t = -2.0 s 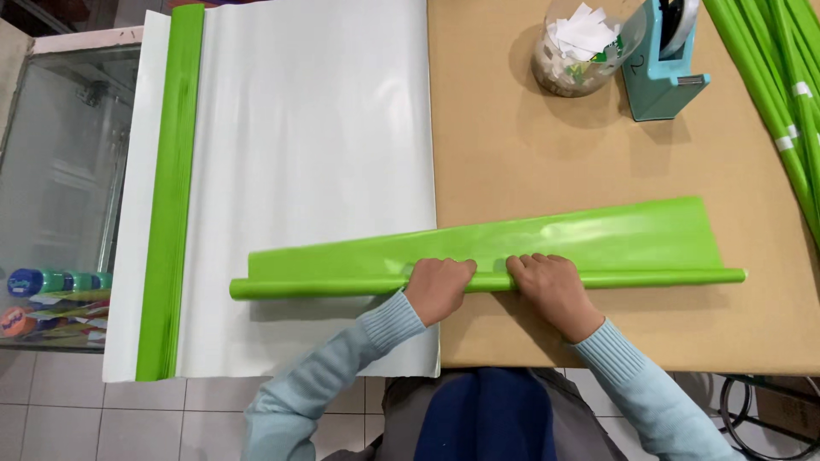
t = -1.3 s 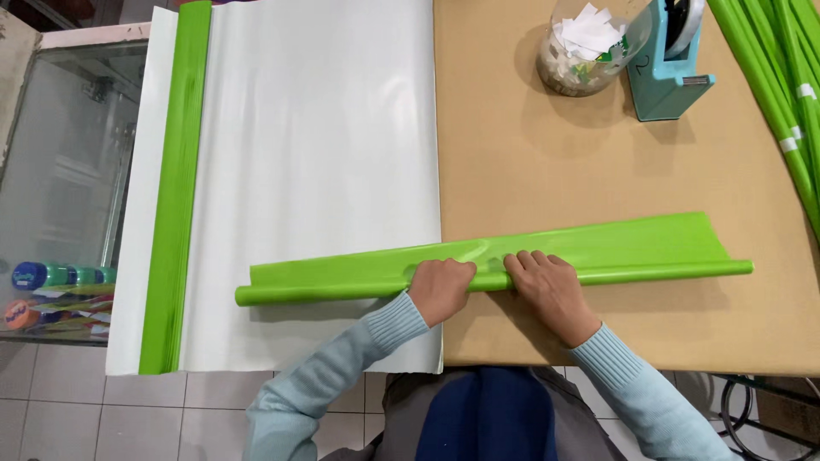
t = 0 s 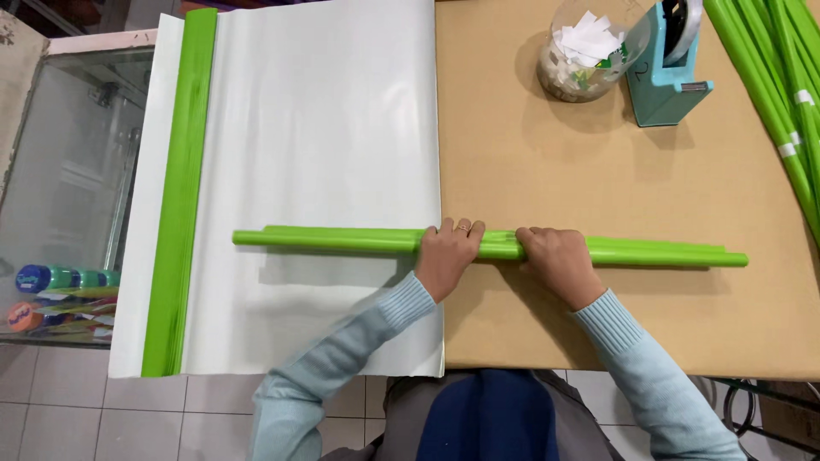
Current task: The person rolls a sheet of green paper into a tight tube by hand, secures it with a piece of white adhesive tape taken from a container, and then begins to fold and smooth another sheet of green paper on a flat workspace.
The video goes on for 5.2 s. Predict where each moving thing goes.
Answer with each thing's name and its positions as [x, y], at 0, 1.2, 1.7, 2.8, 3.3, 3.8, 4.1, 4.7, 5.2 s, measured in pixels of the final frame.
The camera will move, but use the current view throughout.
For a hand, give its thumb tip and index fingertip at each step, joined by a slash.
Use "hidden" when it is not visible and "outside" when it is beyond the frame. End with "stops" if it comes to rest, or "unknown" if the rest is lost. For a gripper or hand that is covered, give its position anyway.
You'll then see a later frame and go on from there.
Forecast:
green paper sheet rolled into a tube: [493, 246] [494, 238] [486, 237] [463, 207] [417, 182] [400, 180] [360, 175] [361, 177] [356, 159]
left hand: [463, 236]/[472, 229] [464, 228]/[472, 223] [466, 223]/[468, 224] [461, 186]/[479, 197] [404, 178]/[436, 186] [387, 170]/[417, 187] [335, 157]/[359, 173] [322, 148]/[345, 172] [376, 153]/[390, 181]
right hand: [532, 262]/[529, 247] [530, 246]/[526, 232] [526, 247]/[524, 236] [479, 269]/[501, 281] [485, 273]/[497, 273] [483, 280]/[487, 286] [530, 277]/[517, 257] [507, 296]/[510, 282] [507, 273]/[492, 292]

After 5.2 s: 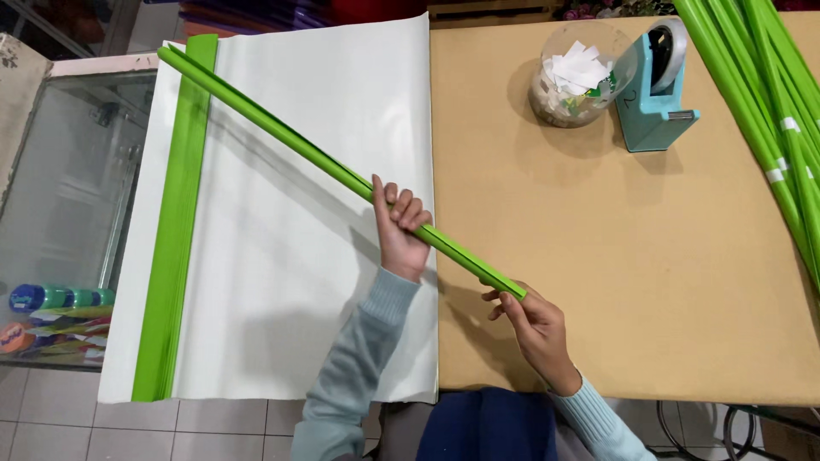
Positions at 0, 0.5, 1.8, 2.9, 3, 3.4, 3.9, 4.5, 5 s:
green paper sheet rolled into a tube: [356, 183] [352, 172] [346, 172] [326, 159] [327, 158] [347, 163] [346, 164] [333, 161] [360, 148]
left hand: [376, 177]/[389, 204] [383, 170]/[397, 206] [378, 171]/[386, 202] [378, 169]/[383, 208] [375, 170]/[383, 210] [389, 163]/[390, 202] [372, 167]/[385, 208] [363, 165]/[381, 205] [332, 166]/[335, 196]
right hand: [506, 297]/[491, 315] [505, 321]/[506, 319] [502, 292]/[499, 283] [501, 317]/[504, 316] [506, 320]/[492, 287] [511, 319]/[507, 297] [521, 321]/[493, 295] [539, 316]/[507, 302] [541, 303]/[526, 285]

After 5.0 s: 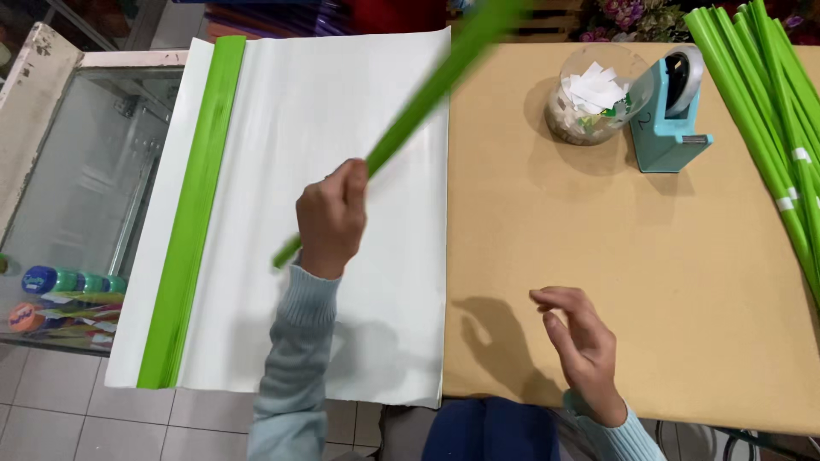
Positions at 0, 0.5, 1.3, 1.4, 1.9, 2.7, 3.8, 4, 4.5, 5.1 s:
green paper sheet rolled into a tube: [382, 151] [474, 281] [413, 229] [417, 217] [353, 208] [349, 192] [359, 167] [370, 166] [361, 171] [369, 192]
left hand: [354, 167]/[354, 196] [420, 252]/[389, 240] [392, 218]/[411, 207] [426, 234]/[450, 237] [335, 200]/[349, 197] [341, 191]/[360, 190] [376, 187]/[393, 182] [387, 184]/[407, 179] [363, 179]/[386, 177] [344, 174]/[368, 186]
right hand: [550, 314]/[536, 296] [550, 308]/[543, 337] [516, 316]/[508, 303] [504, 304]/[498, 290] [551, 345]/[560, 318] [526, 358]/[514, 323] [582, 334]/[539, 311] [544, 333]/[532, 318] [547, 319]/[544, 315] [544, 334]/[543, 331]

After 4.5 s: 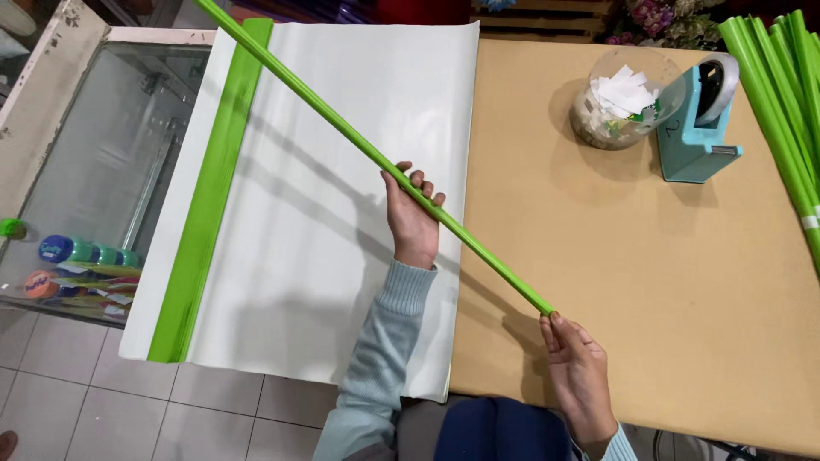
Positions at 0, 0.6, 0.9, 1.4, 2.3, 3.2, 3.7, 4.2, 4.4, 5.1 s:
green paper sheet rolled into a tube: [382, 161] [389, 183] [401, 196] [413, 209] [422, 193] [547, 242] [504, 228] [420, 186] [423, 171] [378, 179]
left hand: [383, 170]/[407, 169] [364, 164]/[387, 177] [371, 175]/[393, 182] [371, 175]/[388, 182] [426, 196]/[446, 209] [428, 260]/[412, 279] [431, 199]/[412, 193] [407, 171]/[423, 174] [444, 204]/[465, 208] [367, 172]/[380, 173]
right hand: [557, 322]/[555, 318] [555, 337]/[555, 334] [573, 344]/[581, 340] [565, 344]/[583, 347] [543, 355]/[558, 353] [549, 253]/[543, 227] [530, 260]/[523, 240] [529, 305]/[519, 298] [511, 295]/[504, 282] [541, 342]/[538, 312]

